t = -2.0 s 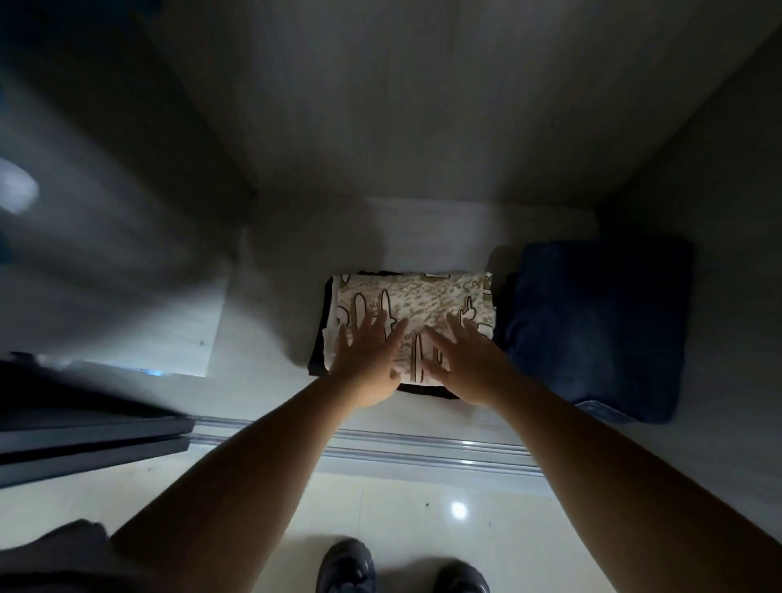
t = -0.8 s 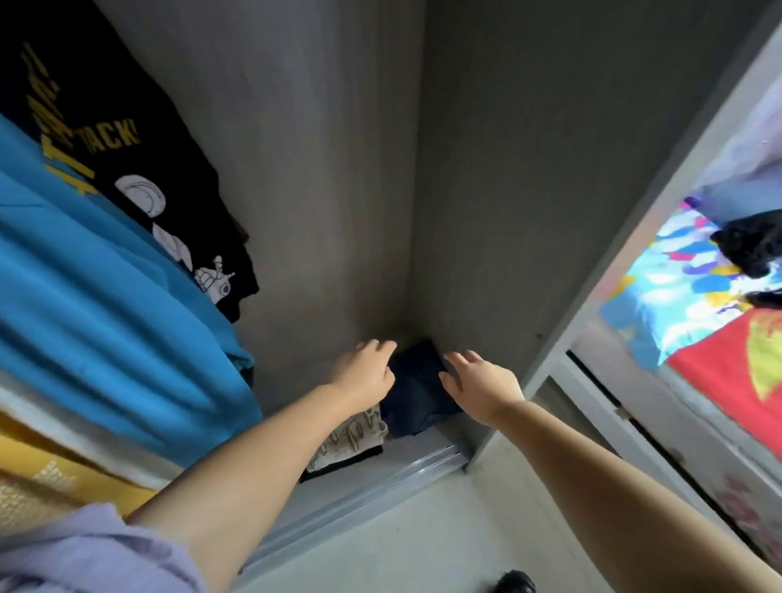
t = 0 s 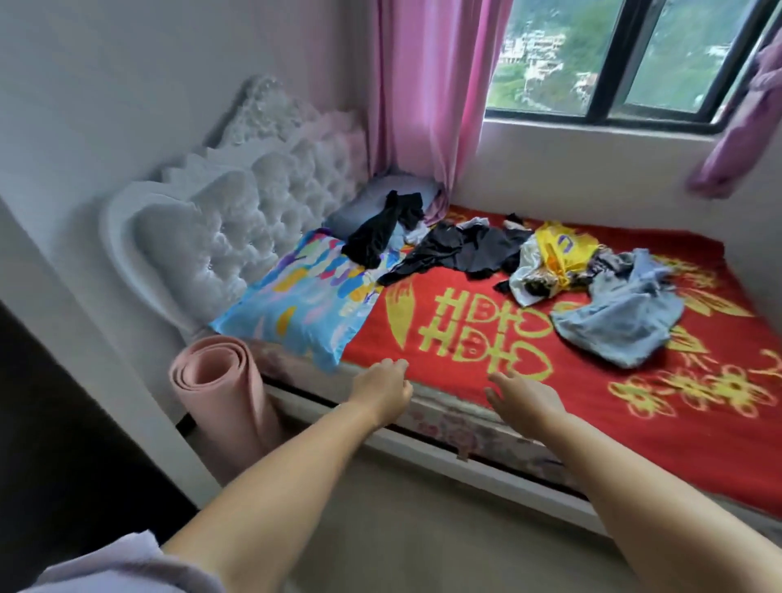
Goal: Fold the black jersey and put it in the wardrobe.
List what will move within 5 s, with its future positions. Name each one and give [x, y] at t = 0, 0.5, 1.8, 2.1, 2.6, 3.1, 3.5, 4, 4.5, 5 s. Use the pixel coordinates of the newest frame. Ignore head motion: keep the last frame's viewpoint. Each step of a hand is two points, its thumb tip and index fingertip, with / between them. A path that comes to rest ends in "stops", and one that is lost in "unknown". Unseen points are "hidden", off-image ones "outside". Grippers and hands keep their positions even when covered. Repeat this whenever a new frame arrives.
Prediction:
black jersey with white sleeves: [430, 251] [430, 251] [430, 251] [424, 249] [420, 251] [435, 236] [451, 224] [468, 219] [442, 208] [452, 207]
left hand: [405, 379]/[402, 364] [400, 305]/[400, 298] [396, 290]/[398, 285] [397, 284]/[396, 271] [393, 281]/[397, 278] [425, 253]/[431, 255] [435, 197]/[435, 198] [446, 175]/[449, 181] [466, 141]/[470, 132] [458, 106]/[469, 130]
right hand: [488, 392]/[483, 377] [485, 328]/[486, 327] [435, 300]/[437, 296] [429, 302]/[435, 299] [430, 300]/[435, 297] [433, 272]/[431, 268] [469, 177]/[461, 175] [495, 172]/[503, 173] [448, 173]/[448, 181] [484, 139]/[479, 139]

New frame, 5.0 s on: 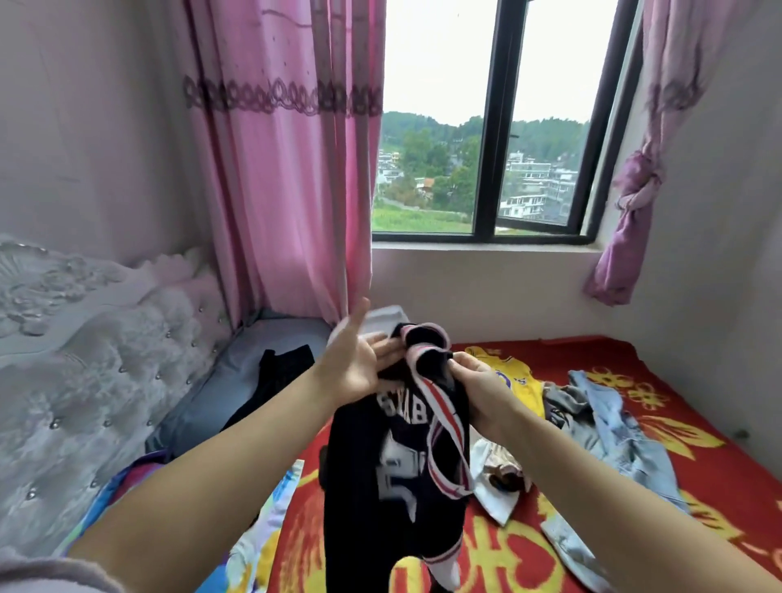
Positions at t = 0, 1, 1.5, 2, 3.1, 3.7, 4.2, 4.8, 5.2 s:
black jersey with white sleeves: [393, 465] [458, 490] [426, 468] [459, 483] [438, 444] [422, 430] [402, 429] [402, 379] [397, 446]
left hand: [376, 303]/[402, 335] [435, 370]/[451, 355] [386, 303]/[378, 313] [392, 309]/[350, 319] [461, 320]/[467, 326] [456, 310]/[452, 313] [404, 309]/[400, 307] [364, 278]/[355, 289] [334, 436]/[325, 437]
right hand: [440, 358]/[433, 363] [527, 381]/[500, 395] [557, 346]/[556, 354] [566, 390]/[536, 366] [461, 353]/[446, 307] [488, 397]/[473, 386] [526, 361]/[524, 367] [518, 328]/[523, 330] [514, 424]/[508, 422]

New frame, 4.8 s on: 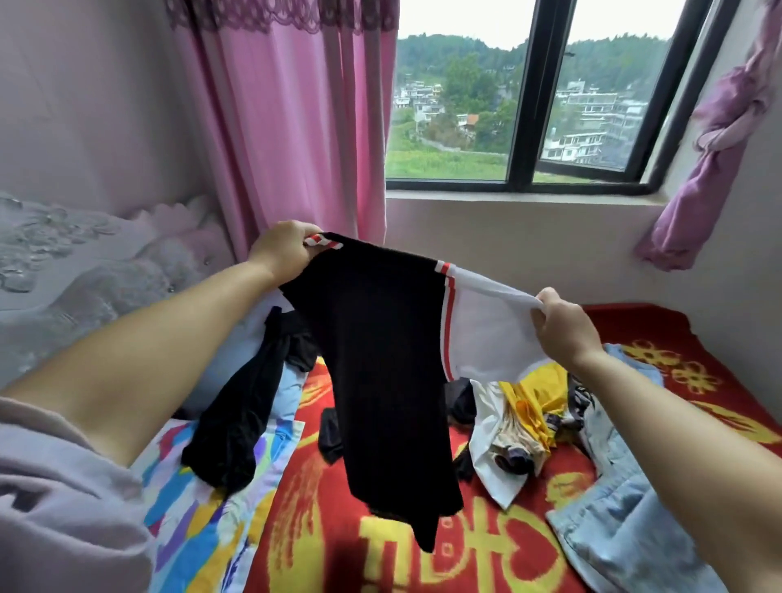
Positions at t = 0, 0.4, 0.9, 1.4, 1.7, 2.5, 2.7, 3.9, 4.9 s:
black jersey with white sleeves: [391, 361] [377, 438] [376, 572] [375, 575] [371, 567] [375, 559] [378, 533] [379, 561] [378, 590]
left hand: [337, 243]/[327, 257] [300, 427]/[288, 429] outside outside outside outside outside outside outside
right hand: [536, 311]/[543, 313] [520, 422]/[514, 419] outside outside outside/[417, 586] outside outside outside [426, 587]/[448, 564]

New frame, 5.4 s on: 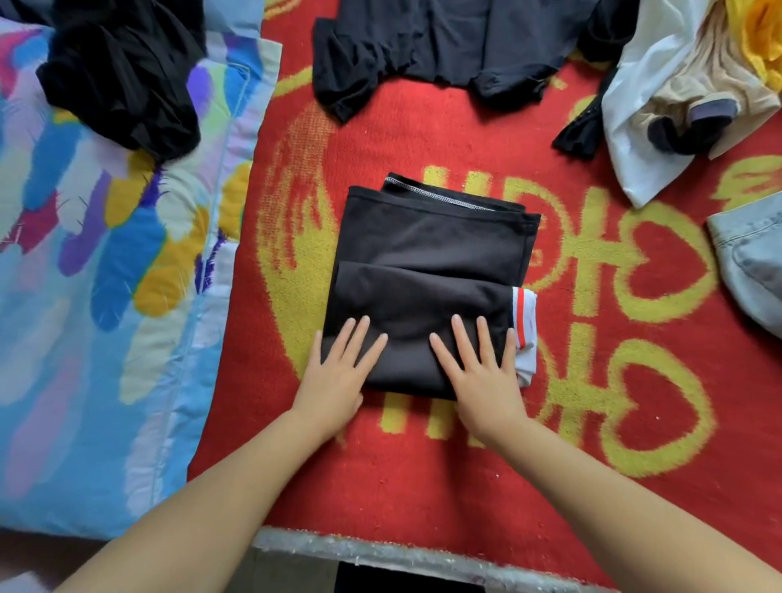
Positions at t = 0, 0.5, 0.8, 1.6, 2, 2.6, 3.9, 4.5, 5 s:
black jersey with white sleeves: [428, 293] [425, 300] [423, 263] [439, 211] [202, 32] hidden outside outside outside
left hand: [356, 392]/[380, 332] [355, 301]/[348, 302] [367, 212]/[338, 169] [356, 233]/[415, 168] outside unknown
right hand: [468, 391]/[437, 331] [491, 312]/[475, 318] [482, 234]/[465, 189] [511, 244]/[472, 165] [419, 97]/outside unknown

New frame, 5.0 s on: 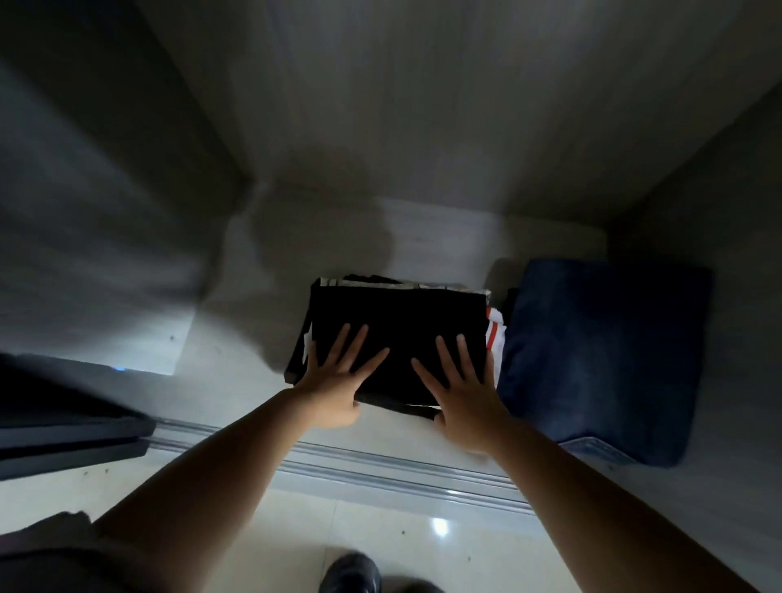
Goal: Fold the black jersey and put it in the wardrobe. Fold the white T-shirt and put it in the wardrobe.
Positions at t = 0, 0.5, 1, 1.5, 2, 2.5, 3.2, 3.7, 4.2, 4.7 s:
left hand: [350, 399]/[385, 347] [427, 201]/[438, 154] unknown
right hand: [436, 408]/[414, 354] [554, 286]/[521, 252] unknown

